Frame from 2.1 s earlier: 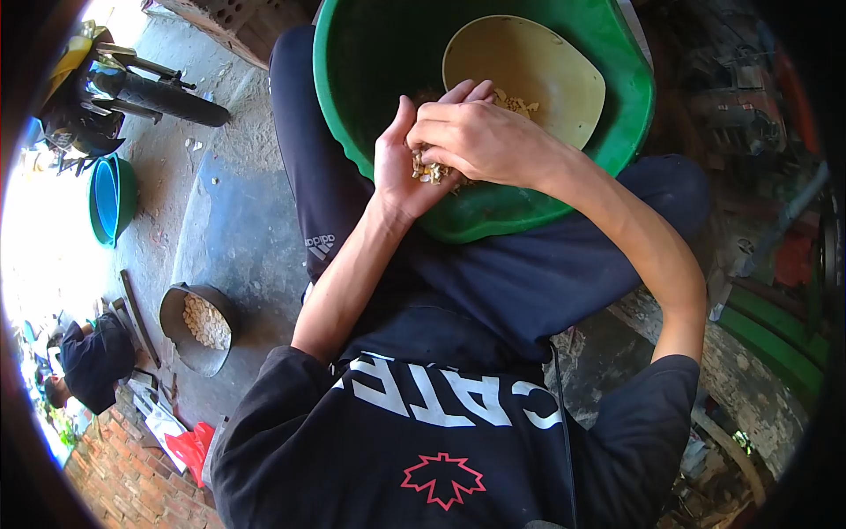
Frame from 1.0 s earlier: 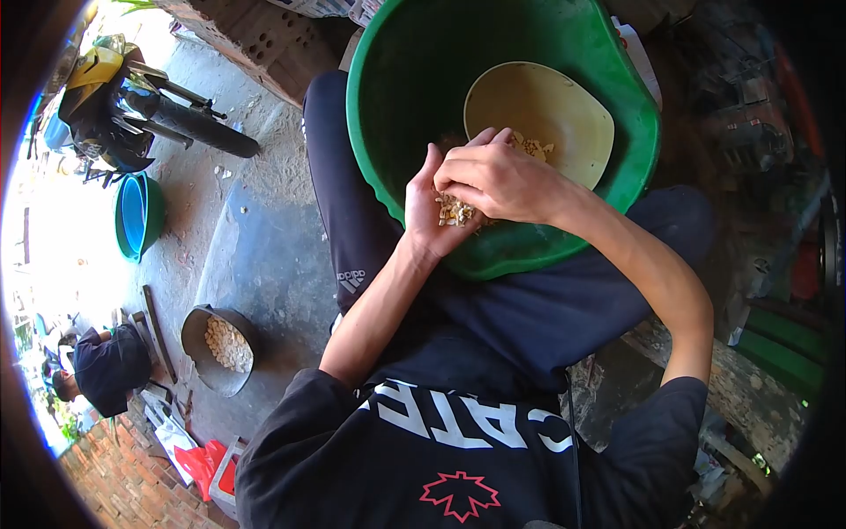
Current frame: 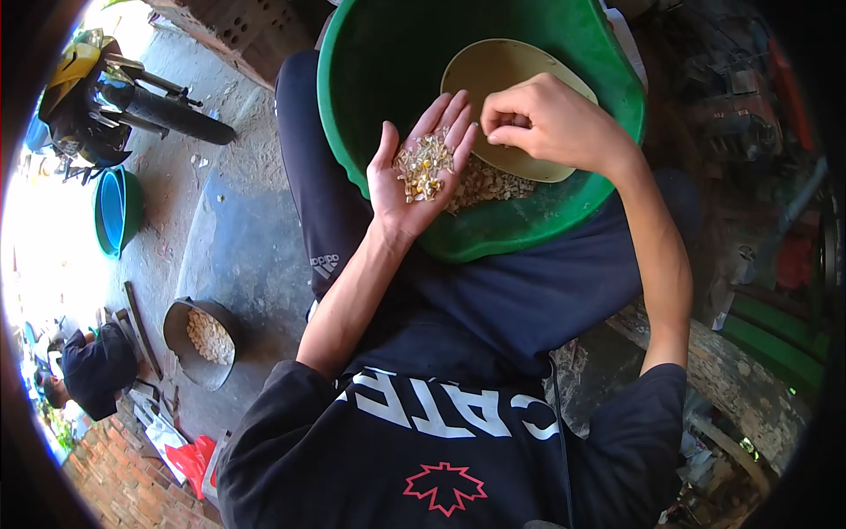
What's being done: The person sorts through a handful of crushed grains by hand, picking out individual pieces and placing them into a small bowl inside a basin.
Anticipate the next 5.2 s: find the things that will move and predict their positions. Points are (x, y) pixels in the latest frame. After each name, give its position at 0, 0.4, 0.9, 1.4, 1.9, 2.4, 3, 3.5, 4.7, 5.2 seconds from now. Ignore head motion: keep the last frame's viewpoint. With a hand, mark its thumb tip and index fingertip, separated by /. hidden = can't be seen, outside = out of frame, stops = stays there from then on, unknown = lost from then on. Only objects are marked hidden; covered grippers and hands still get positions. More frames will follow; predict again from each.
right hand: (498, 135)/(498, 132) (432, 170)/(426, 160) (432, 169)/(429, 159) (490, 122)/(485, 116) (458, 143)/(450, 132) (443, 163)/(443, 154) (454, 150)/(452, 139) (457, 148)/(452, 139) (464, 129)/(441, 133) (454, 143)/(424, 144)

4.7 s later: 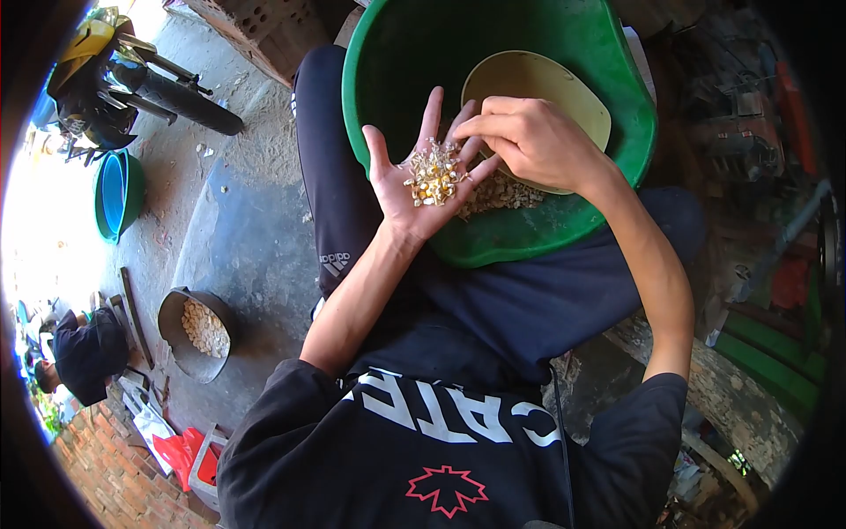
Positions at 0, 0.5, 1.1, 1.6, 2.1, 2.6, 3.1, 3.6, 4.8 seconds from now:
left hand: (360, 123)/(438, 90) (362, 127)/(443, 93) (362, 125)/(446, 94) (362, 126)/(446, 94) (365, 124)/(450, 94) (371, 121)/(455, 100) (370, 124)/(459, 96) (359, 123)/(447, 90) (360, 121)/(449, 89)
right hand: (488, 138)/(465, 139) (478, 150)/(447, 149) (486, 139)/(459, 140) (483, 154)/(454, 155) (483, 149)/(444, 149) (478, 165)/(444, 147) (490, 149)/(451, 149) (498, 150)/(461, 154) (488, 148)/(456, 147)

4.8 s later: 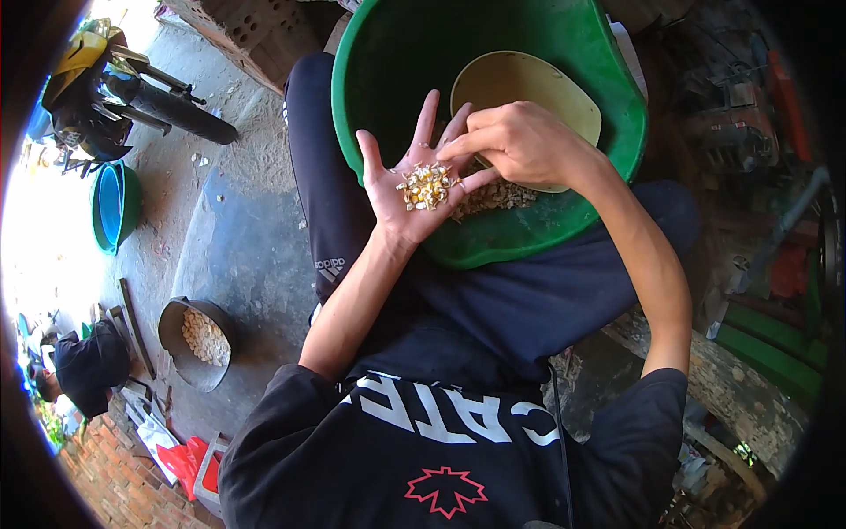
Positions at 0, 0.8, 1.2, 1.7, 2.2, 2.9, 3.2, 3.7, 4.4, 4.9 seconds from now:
left hand: (350, 128)/(437, 92) (356, 128)/(447, 97) (355, 126)/(446, 94) (367, 126)/(464, 103) (363, 129)/(456, 101) (360, 130)/(454, 99) (361, 127)/(451, 99) (359, 127)/(446, 96) (351, 128)/(441, 94) unknown
right hand: (477, 150)/(445, 149) (477, 144)/(451, 140) (484, 139)/(458, 139) (461, 177)/(417, 140) (472, 161)/(430, 166) (468, 177)/(443, 167) (482, 152)/(448, 156) (480, 154)/(449, 164) (479, 165)/(460, 168) (479, 162)/(462, 162)

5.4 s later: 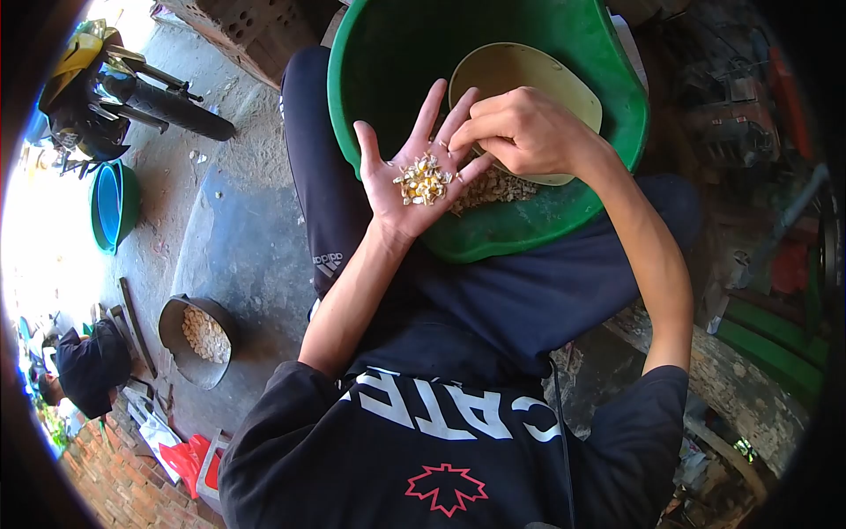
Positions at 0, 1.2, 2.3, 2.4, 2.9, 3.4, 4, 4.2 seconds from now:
left hand: (346, 120)/(442, 82) (385, 117)/(467, 100) (375, 121)/(450, 96) (373, 118)/(449, 93) (374, 117)/(449, 92) (382, 115)/(451, 99) (372, 123)/(448, 97) (390, 118)/(464, 99)
right hand: (479, 143)/(460, 148) (454, 159)/(446, 144) (445, 158)/(428, 151) (442, 165)/(427, 160) (440, 161)/(438, 151) (460, 117)/(447, 105) (442, 181)/(432, 172) (439, 174)/(432, 168)

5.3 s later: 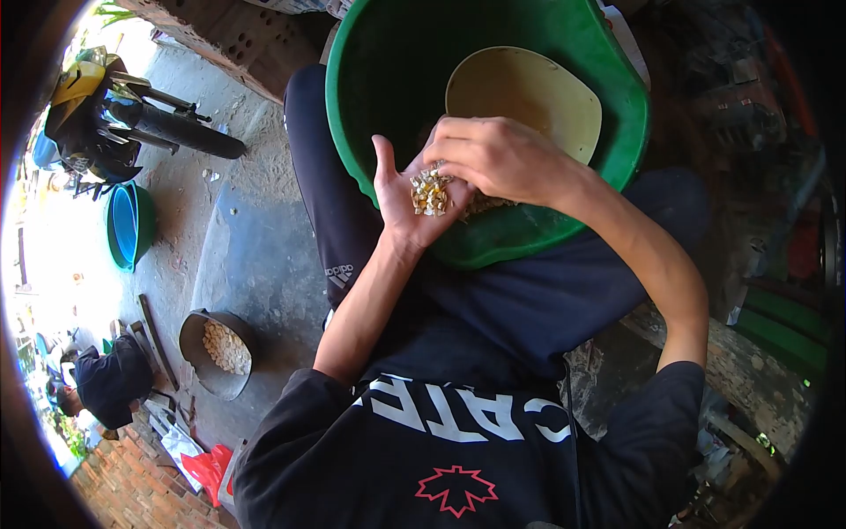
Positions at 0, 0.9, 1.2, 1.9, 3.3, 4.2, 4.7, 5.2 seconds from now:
left hand: (369, 141)/(451, 117) (362, 133)/(450, 104) (362, 136)/(451, 107) (367, 137)/(447, 105) (362, 137)/(431, 95) (365, 133)/(444, 98) stops
right hand: (441, 171)/(435, 160) (470, 137)/(469, 129) (442, 174)/(436, 165) (448, 173)/(439, 164) (567, 85)/(565, 81) (435, 191)/(427, 180) (449, 152)/(448, 145) (514, 393)/(482, 412)

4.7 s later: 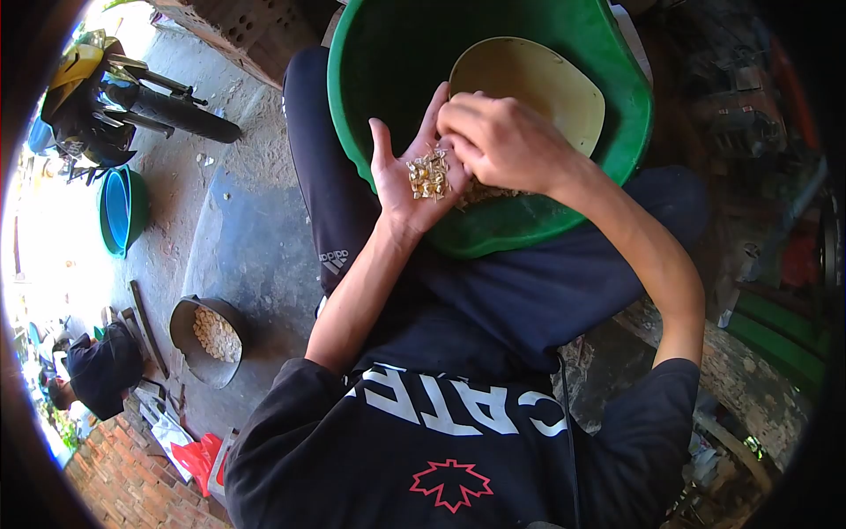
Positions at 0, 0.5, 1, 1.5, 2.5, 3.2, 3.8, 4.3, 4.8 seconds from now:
left hand: (368, 117)/(446, 86) (363, 114)/(444, 83) (372, 112)/(454, 86) (372, 113)/(455, 85) (396, 113)/(473, 90) unknown
right hand: (452, 137)/(451, 130) (517, 384)/(484, 403) (516, 509)/(513, 496) (666, 399)/(626, 341) (586, 375)/(520, 334) (559, 378)/(492, 341) (552, 376)/(483, 339) (552, 380)/(480, 345) (552, 385)/(479, 349)

